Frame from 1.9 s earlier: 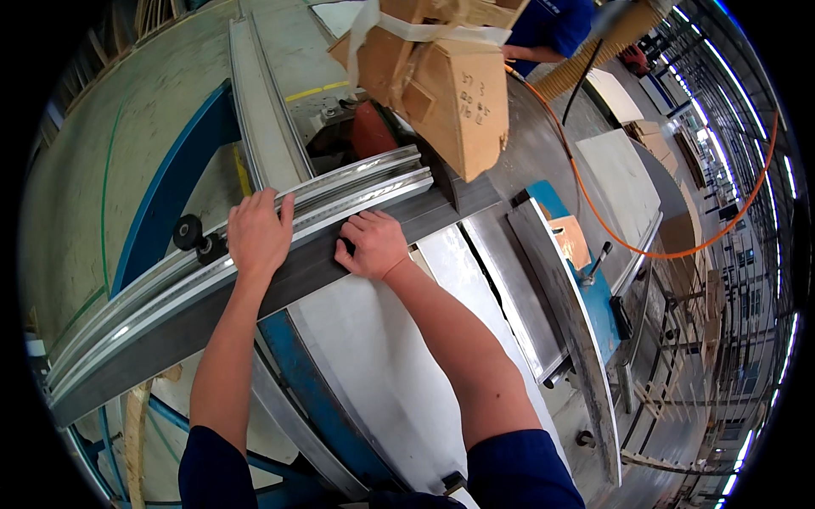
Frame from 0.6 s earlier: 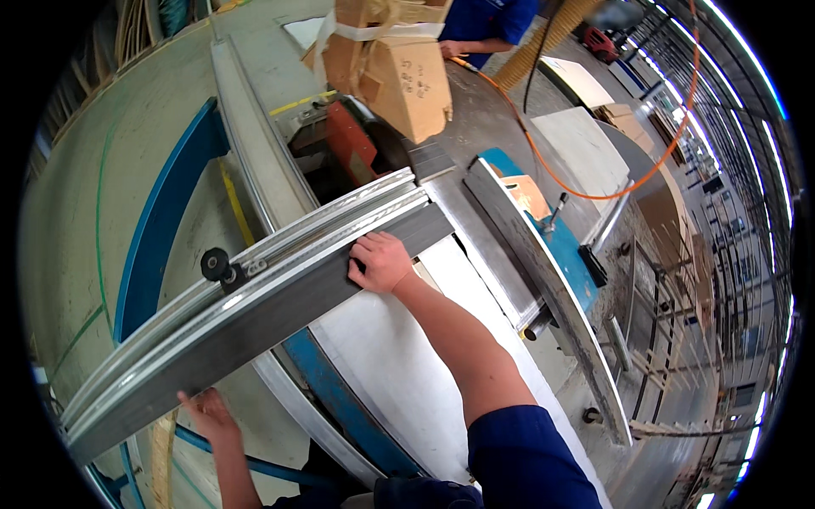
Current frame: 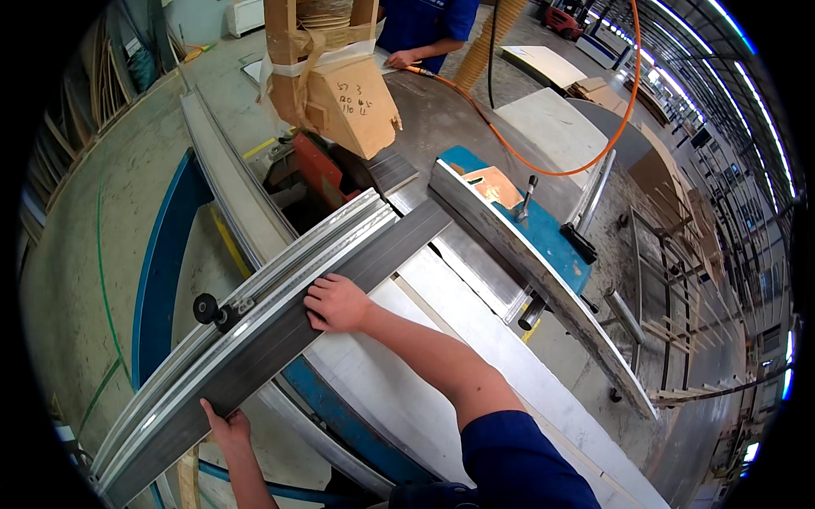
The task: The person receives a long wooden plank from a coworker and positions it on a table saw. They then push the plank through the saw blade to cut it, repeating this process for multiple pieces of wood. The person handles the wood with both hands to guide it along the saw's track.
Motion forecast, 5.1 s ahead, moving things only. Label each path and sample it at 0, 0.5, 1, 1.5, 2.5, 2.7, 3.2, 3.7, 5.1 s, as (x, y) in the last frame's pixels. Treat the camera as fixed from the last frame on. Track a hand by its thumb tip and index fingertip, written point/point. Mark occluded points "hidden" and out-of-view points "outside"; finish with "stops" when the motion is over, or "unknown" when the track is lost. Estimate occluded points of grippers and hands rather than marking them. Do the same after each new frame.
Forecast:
long dark wooden plank: (274, 344) (282, 334) (285, 331) (287, 324) (289, 289) (278, 276) (258, 268) (237, 317) (276, 333)
sliding saw table with aluminium fence: (248, 305) (249, 305) (245, 304) (246, 299) (239, 275) (230, 262) (217, 250) (226, 268) (246, 300)
left hand: (198, 398)/(207, 390) (208, 390)/(219, 381) (206, 393)/(217, 384) (206, 392)/(217, 386) (261, 238)/(247, 241) (253, 225)/(240, 227) (247, 207)/(237, 209) (260, 225)/(248, 225) (213, 378)/(229, 373)
right hand: (311, 312)/(317, 306) (329, 298)/(334, 291) (329, 297)/(335, 289) (331, 293)/(339, 286) (311, 270)/(320, 264) (301, 256)/(309, 250) (294, 238)/(297, 227) (310, 256)/(313, 245) (316, 298)/(320, 290)

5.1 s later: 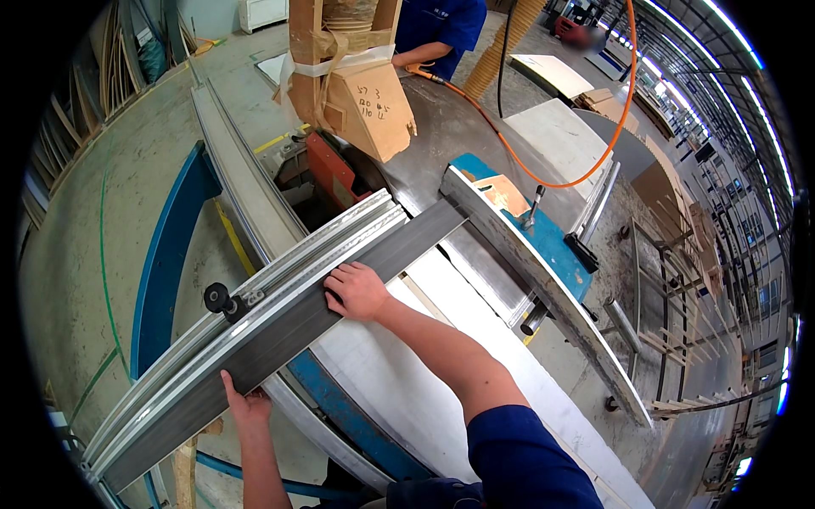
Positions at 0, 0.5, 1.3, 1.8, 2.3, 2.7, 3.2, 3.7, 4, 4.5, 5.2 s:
long dark wooden plank: (287, 328) (288, 328) (293, 326) (309, 308) (296, 284) (275, 267) (237, 302) (252, 339) (274, 339) (285, 334) (285, 331)
sliding saw table with aluminium fence: (260, 295) (257, 295) (260, 294) (259, 287) (246, 262) (231, 246) (231, 252) (257, 276) (263, 290) stops
left hand: (220, 370)/(236, 366) (221, 371)/(241, 363) (231, 384)/(243, 384) (297, 252)/(281, 247) (281, 227)/(267, 228) (268, 207)/(256, 208) (273, 212)/(260, 210) (294, 307)/(286, 299) (199, 398)/(209, 391) (222, 370)/(238, 365) (209, 379)/(220, 375)
right hand: (328, 296)/(332, 288) (333, 292)/(339, 285) (340, 288)/(349, 285) (336, 286)/(345, 282) (317, 263)/(325, 258) (303, 242)/(310, 236) (310, 247)/(312, 239) (335, 274)/(338, 266) (341, 286)/(346, 280) (324, 302)/(329, 295) (328, 297)/(334, 291)

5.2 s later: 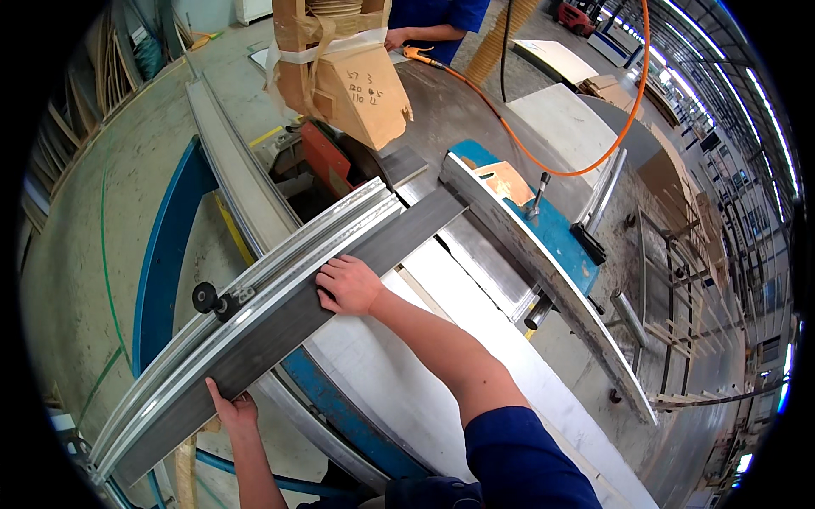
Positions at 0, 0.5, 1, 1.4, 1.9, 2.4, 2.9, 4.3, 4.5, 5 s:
long dark wooden plank: (280, 327) (281, 325) (290, 322) (301, 309) (287, 277) (264, 258) (270, 279) (284, 327) (285, 326) (289, 323)
sliding saw table with aluminium fence: (251, 290) (250, 290) (254, 288) (253, 284) (238, 259) (222, 239) (225, 249) (254, 293) stops
left hand: (206, 377)/(218, 372) (207, 378)/(220, 374) (223, 388)/(233, 387) (287, 256)/(277, 244) (269, 218)/(259, 221) (254, 195)/(247, 199) (262, 206)/(253, 210) (213, 376)/(227, 368) (215, 375)/(229, 367) (220, 371)/(243, 362)
right hand: (322, 292)/(329, 285) (326, 289)/(332, 282) (331, 283)/(339, 278) (329, 284)/(336, 276) (308, 259)/(315, 252) (291, 231)/(296, 224) (302, 244)/(305, 236) (324, 292)/(330, 285) (327, 290)/(333, 283) (337, 282)/(344, 276)

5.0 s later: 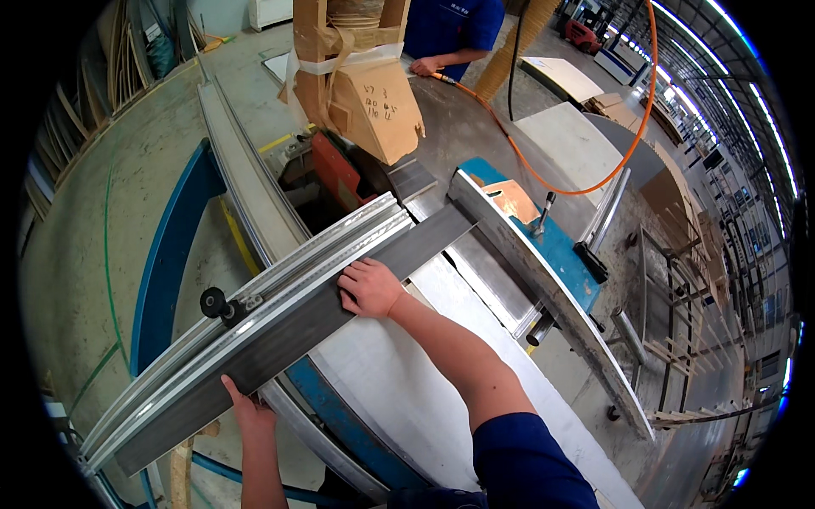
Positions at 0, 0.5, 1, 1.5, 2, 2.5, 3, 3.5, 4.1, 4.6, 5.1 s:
long dark wooden plank: (293, 331) (295, 325) (308, 319) (301, 295) (272, 273) (238, 304) (231, 337) (258, 322) (268, 310) (270, 308) (274, 307)
sliding saw table with aluminium fence: (259, 298) (257, 297) (259, 296) (249, 274) (228, 252) (230, 248) (233, 265) (234, 277) stops
left hand: (221, 375)/(244, 367) (221, 375)/(240, 368) (283, 312)/(277, 301) (284, 233)/(272, 237) (268, 205)/(256, 211) (271, 207)/(258, 210) (271, 290)/(265, 282) (156, 391)/(165, 387) (178, 369)/(190, 364) stops
right hand: (343, 293)/(350, 287) (342, 293)/(349, 288) (342, 291)/(350, 285) (327, 272)/(334, 265) (305, 242)/(312, 236) (312, 239)/(315, 234) (328, 259)/(328, 253) (310, 279)/(316, 274) (308, 277)/(314, 274) (314, 273)/(321, 269) (317, 272)/(325, 266)

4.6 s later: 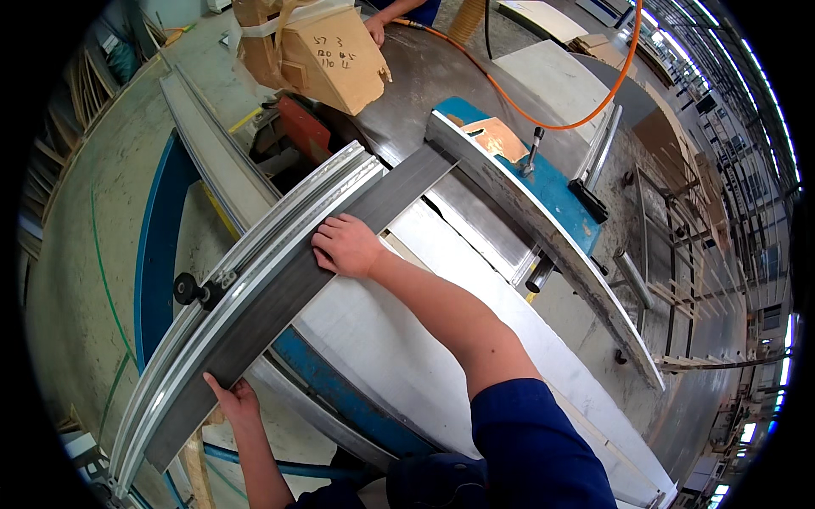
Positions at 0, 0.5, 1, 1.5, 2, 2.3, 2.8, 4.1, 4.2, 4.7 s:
long dark wooden plank: (280, 293) (284, 291) (289, 288) (289, 259) (264, 244) (259, 251) (273, 287) (285, 298) stops
sliding saw table with aluminium fence: (234, 272) (233, 275) (235, 274) (234, 255) (216, 233) (213, 229) (223, 258) (246, 275) stops
left hand: (203, 373)/(213, 364) (201, 373)/(210, 365) (240, 345)/(249, 347) (254, 214)/(243, 219) (237, 189)/(227, 196) (236, 186)/(227, 192) (251, 219)/(239, 212) (210, 371)/(220, 362) stops
right hand: (318, 252)/(325, 246) (322, 249)/(329, 243) (323, 248)/(330, 242) (315, 232)/(322, 226) (294, 208)/(301, 200) (294, 205)/(299, 197) (317, 228)/(321, 221) (312, 273)/(318, 264) (313, 272)/(318, 263) (318, 267)/(323, 258)

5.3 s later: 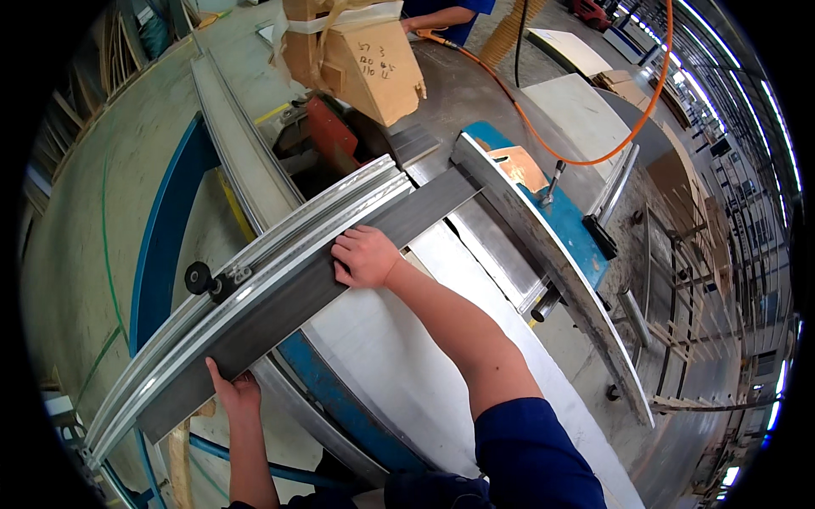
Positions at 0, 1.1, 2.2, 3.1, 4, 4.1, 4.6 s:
long dark wooden plank: (301, 293) (299, 266) (268, 265) (288, 306) (297, 297) (297, 297) (307, 288)
sliding saw table with aluminium fence: (250, 271) (242, 251) (223, 229) (251, 272) stops
left hand: (205, 358)/(222, 351) (277, 203)/(266, 211) (263, 182)/(252, 189) (183, 379)/(192, 369) (214, 353)/(233, 348) stops
right hand: (337, 263)/(346, 257) (325, 245)/(333, 238) (312, 219)/(312, 210) (328, 276)/(331, 269) (332, 268)/(335, 262) (333, 266)/(335, 260) (340, 260)/(346, 256)

